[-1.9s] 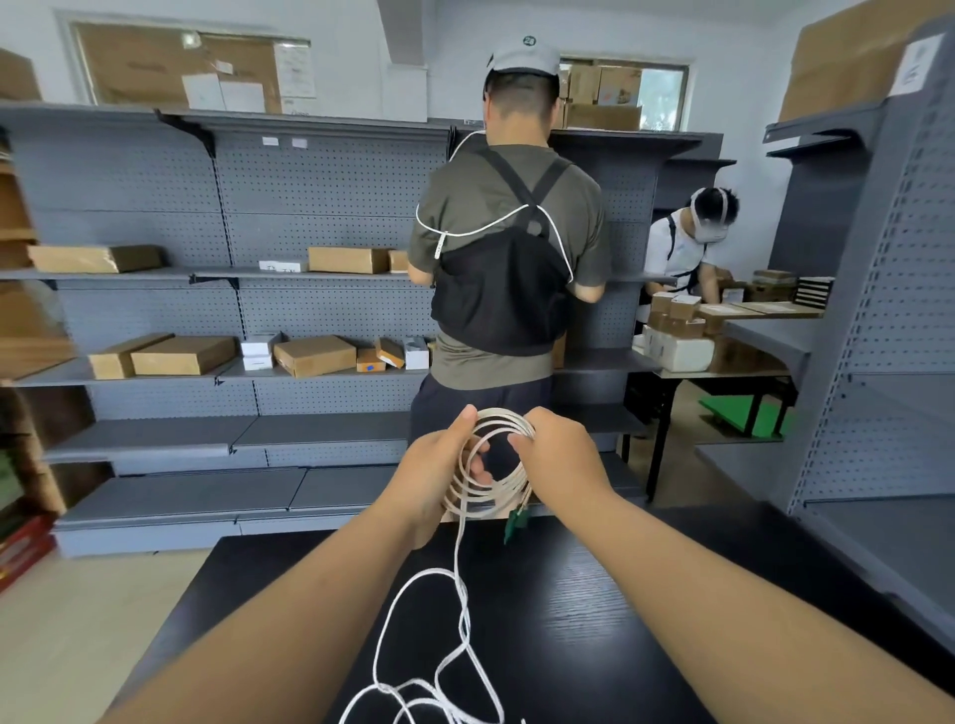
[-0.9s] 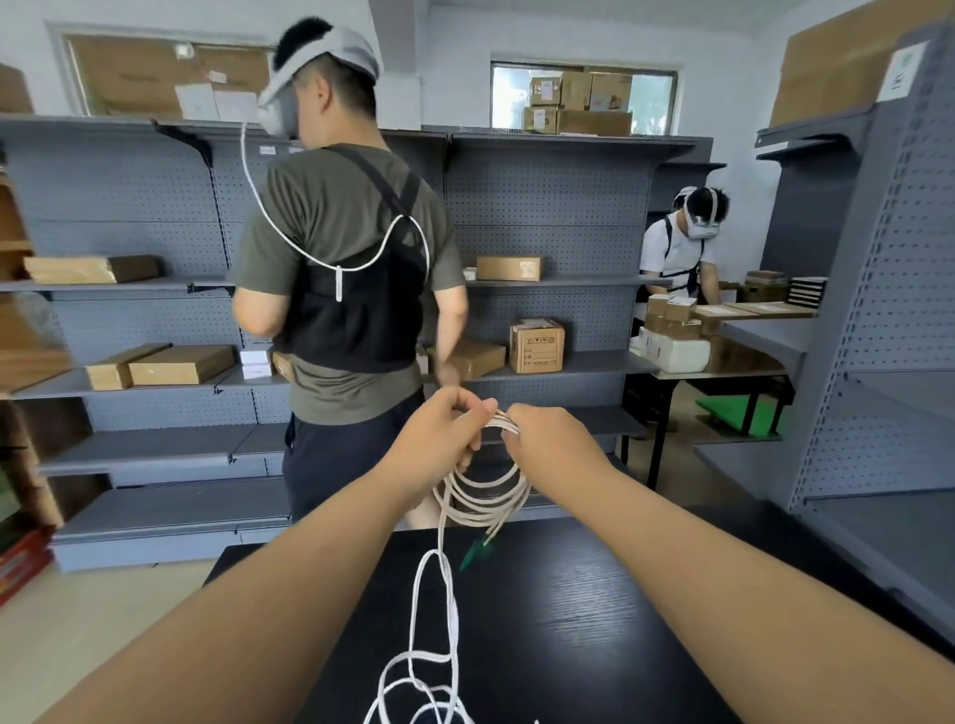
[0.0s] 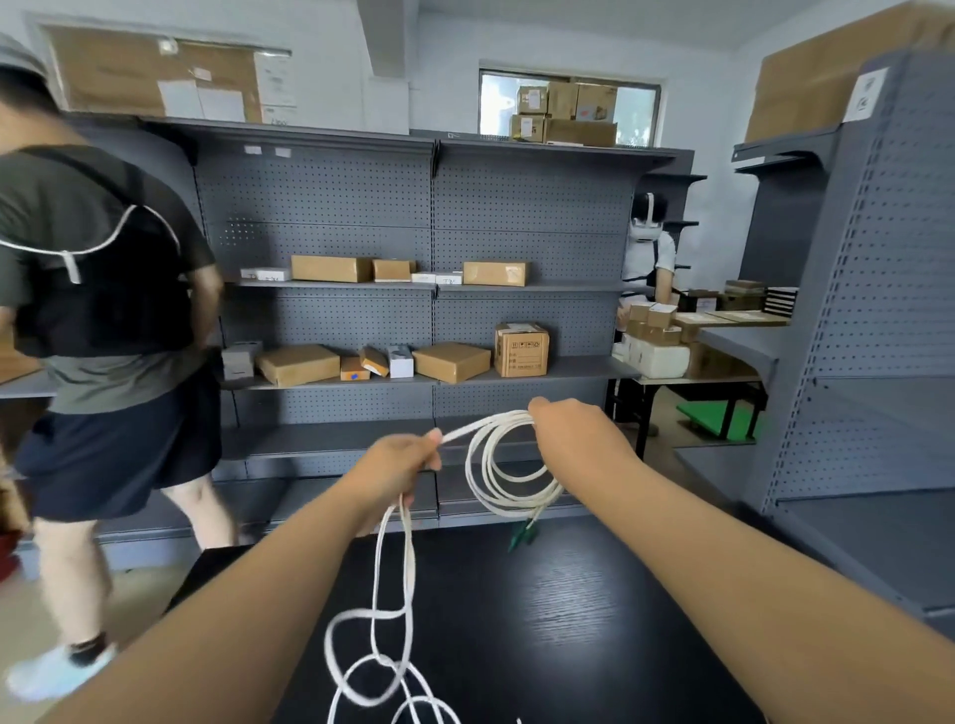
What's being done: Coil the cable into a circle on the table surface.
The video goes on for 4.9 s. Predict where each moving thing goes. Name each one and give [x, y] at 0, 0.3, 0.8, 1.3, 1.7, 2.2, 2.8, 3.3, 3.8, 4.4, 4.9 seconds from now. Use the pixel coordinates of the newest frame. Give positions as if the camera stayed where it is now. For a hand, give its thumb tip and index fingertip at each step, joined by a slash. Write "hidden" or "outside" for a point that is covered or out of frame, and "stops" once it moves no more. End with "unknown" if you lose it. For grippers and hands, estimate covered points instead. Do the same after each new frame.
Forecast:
white cable with green connectors: [504, 469] [519, 449] [534, 438] [527, 423] [508, 417] [513, 424] [509, 406] [535, 407] [575, 407] [568, 415] [523, 418]
left hand: [440, 428]/[437, 469] [463, 391]/[462, 427] [470, 395]/[480, 420] [510, 411]/[508, 420] [462, 392]/[465, 403] [482, 410]/[483, 385] [515, 448]/[434, 412] [478, 438]/[466, 411] [534, 429]/[536, 427] [581, 424]/[504, 420] [511, 408]/[492, 418]
right hand: [561, 422]/[543, 412] [579, 408]/[566, 401] [589, 396]/[580, 393] [569, 388]/[565, 397] [554, 384]/[547, 395] [559, 387]/[548, 386] [553, 383]/[545, 391] [581, 382]/[572, 395] [625, 379]/[615, 393] [604, 400]/[592, 411] [540, 431]/[532, 433]

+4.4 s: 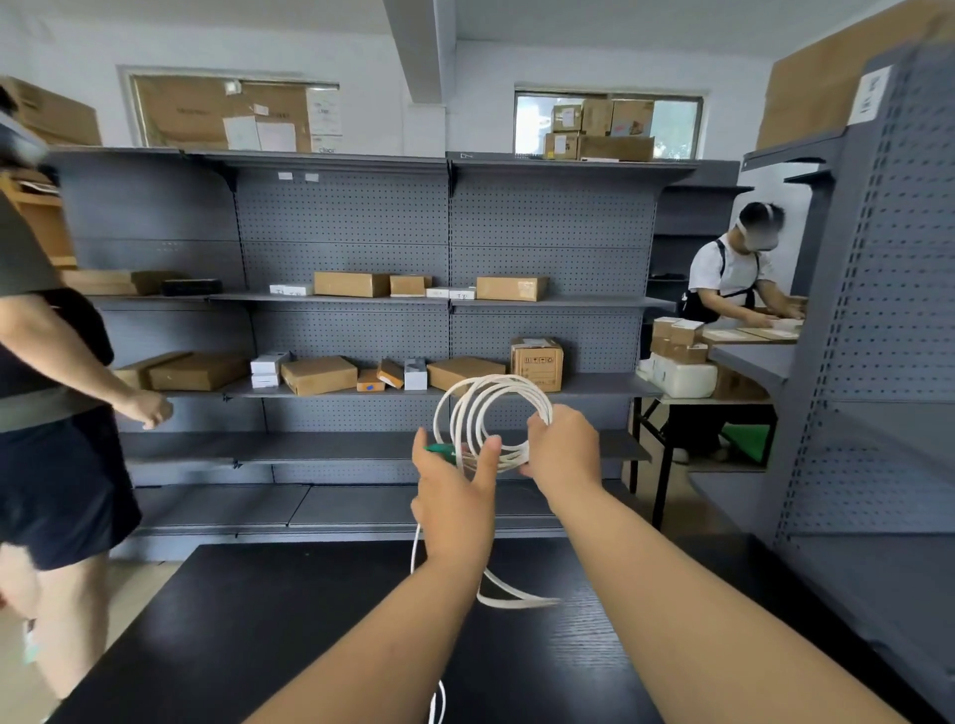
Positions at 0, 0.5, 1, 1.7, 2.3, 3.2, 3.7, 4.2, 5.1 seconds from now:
white cable with green connectors: [491, 427] [442, 428] [391, 449] [371, 480] [415, 463] [456, 494] [436, 471] [489, 434] [398, 458]
left hand: [493, 435]/[426, 430] [420, 416]/[405, 426] [353, 426]/[367, 423] [364, 429]/[372, 430] [409, 433]/[398, 441] [451, 445]/[441, 462] [425, 409]/[402, 443] [290, 375]/[280, 382] [354, 397]/[359, 422]
right hand: [532, 413]/[524, 424] [463, 442]/[459, 444] [409, 421]/[413, 352] [404, 437]/[381, 382] [456, 427]/[450, 431] [491, 441]/[479, 374] [464, 418]/[457, 430] [519, 396]/[507, 390] [417, 411]/[416, 410]

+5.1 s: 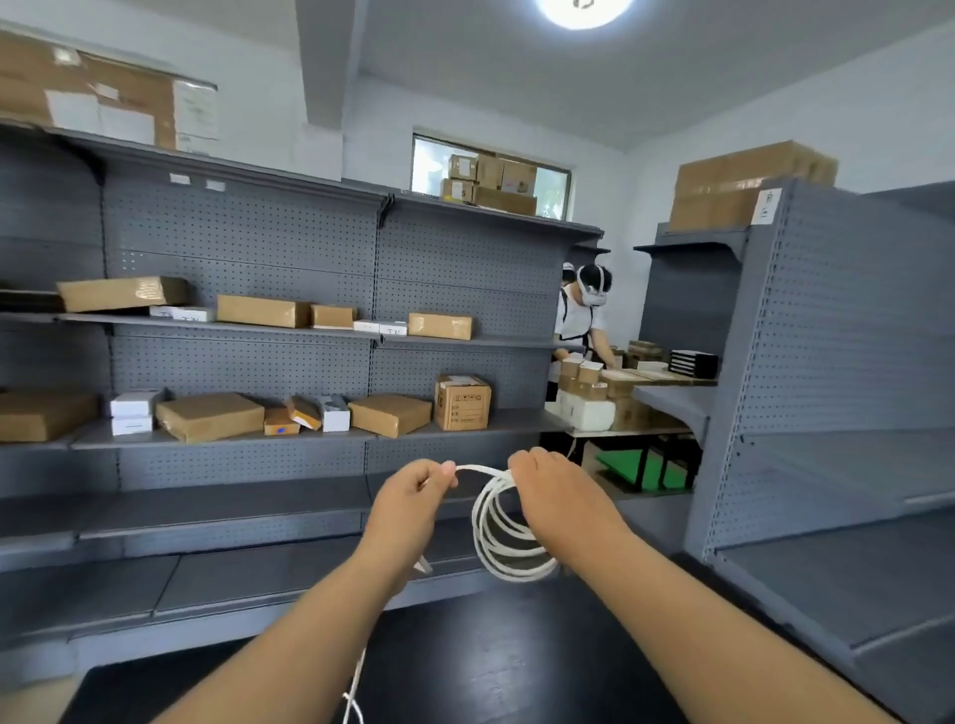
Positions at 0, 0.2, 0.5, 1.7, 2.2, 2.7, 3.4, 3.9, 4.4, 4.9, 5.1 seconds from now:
white cable with green connectors: [510, 525] [498, 523] [485, 487] [462, 481] [471, 486] [452, 524] [465, 507] [504, 488] [498, 475] [472, 474] [465, 473]
left hand: [447, 459]/[456, 488] [449, 459]/[458, 488] [437, 449]/[470, 480] [418, 436]/[434, 453] [454, 426]/[459, 440] [470, 460]/[454, 461] [430, 459]/[443, 506] [460, 520]/[441, 524] [438, 456]/[469, 475] [429, 445]/[437, 481] [427, 437]/[426, 475]
right hand: [528, 472]/[515, 469] [518, 471]/[505, 469] [522, 445]/[508, 439] [478, 494]/[472, 479] [475, 466]/[483, 432] [471, 470]/[475, 481] [495, 462]/[499, 472] [535, 445]/[537, 458] [533, 462]/[524, 474] [489, 481]/[483, 488] [489, 489]/[491, 468]

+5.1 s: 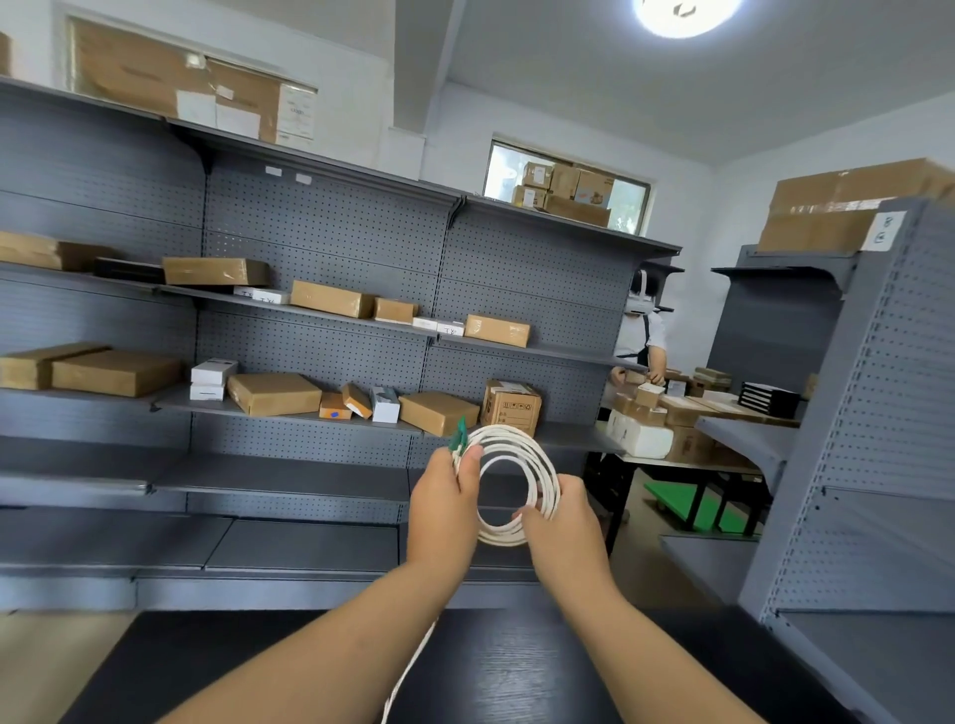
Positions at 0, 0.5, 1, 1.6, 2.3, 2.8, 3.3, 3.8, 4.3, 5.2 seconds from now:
white cable with green connectors: [506, 484] [494, 542] [495, 560] [491, 538] [501, 519] [513, 504] [490, 558] [508, 529] [513, 499] [487, 571]
left hand: [471, 440]/[465, 480] [512, 480]/[480, 500] [520, 502]/[500, 520] [490, 489]/[477, 488] [497, 505]/[485, 512] [481, 475]/[478, 488] [501, 505]/[493, 502] [504, 523]/[483, 521] [489, 472]/[488, 504] [503, 520]/[484, 515]
right hand: [529, 504]/[535, 482] [508, 494]/[497, 443] [516, 503]/[513, 480] [522, 497]/[525, 477] [535, 483]/[524, 490] [524, 512]/[519, 508] [508, 511]/[518, 522] [551, 489]/[548, 496] [553, 492]/[544, 501] [513, 529]/[503, 469]

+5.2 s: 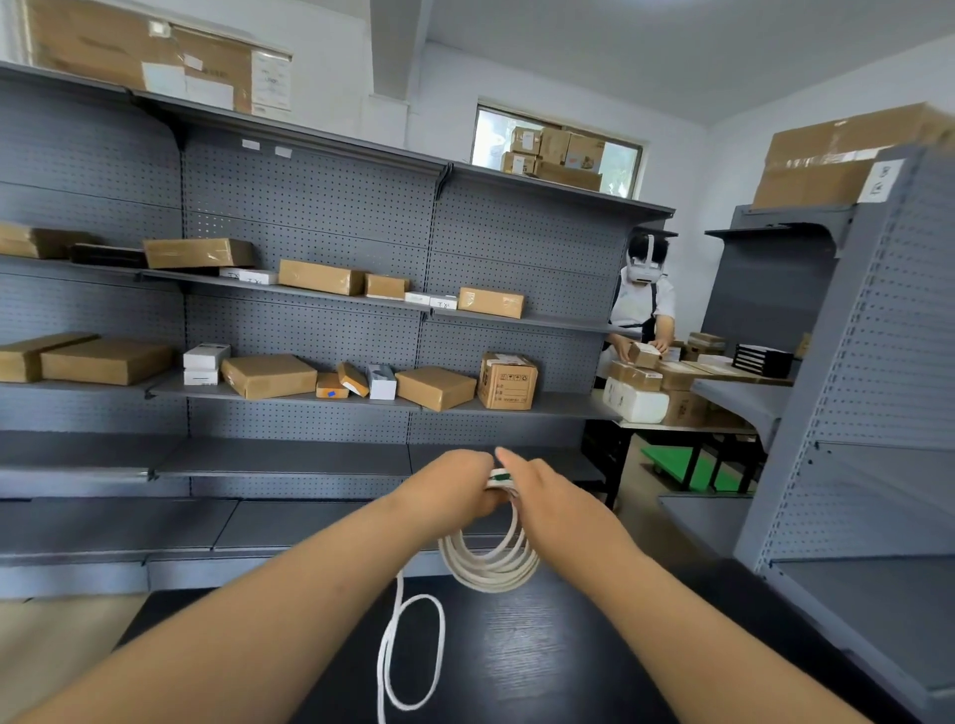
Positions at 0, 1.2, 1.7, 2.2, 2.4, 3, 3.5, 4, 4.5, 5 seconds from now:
white cable with green connectors: [489, 534] [530, 528] [586, 496] [593, 507] [594, 504] [601, 513] [600, 509] [588, 500] [543, 502] [531, 479]
left hand: [504, 485]/[485, 481] [520, 524]/[514, 521] [560, 463]/[556, 472] [583, 470]/[572, 456] [581, 477]/[574, 475] [576, 474]/[575, 471] [586, 481]/[576, 485] [569, 464]/[555, 477] [539, 466]/[519, 470] [477, 457]/[477, 481]
right hand: [514, 494]/[501, 436] [573, 491]/[572, 497] [607, 485]/[611, 464] [611, 474]/[604, 470] [615, 468]/[607, 469] [609, 486]/[603, 452] [622, 468]/[613, 464] [606, 474]/[602, 465] [572, 459]/[566, 463] [569, 444]/[567, 452]

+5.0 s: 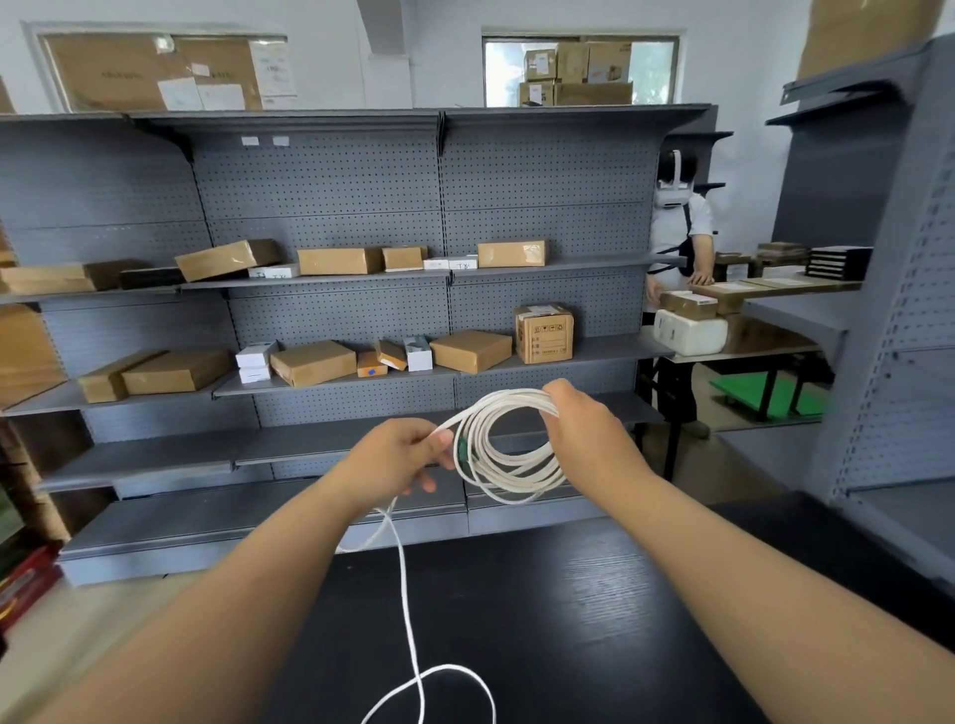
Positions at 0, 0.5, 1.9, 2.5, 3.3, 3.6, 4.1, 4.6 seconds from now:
white cable with green connectors: [507, 445] [500, 428] [539, 448] [543, 416] [494, 445] [483, 419] [496, 447] [561, 422]
left hand: [447, 429]/[453, 453] [451, 408]/[478, 414] [530, 426]/[506, 424] [516, 412]/[509, 413] [477, 417]/[469, 406] [467, 406]/[461, 419] [488, 408]/[478, 400] [540, 406]/[525, 427]
right hand: [546, 402]/[546, 412] [544, 399]/[537, 414] [578, 409]/[566, 393] [579, 412]/[578, 399] [506, 402]/[508, 403] [513, 378]/[513, 388] [517, 415]/[513, 402] [612, 391]/[601, 387]

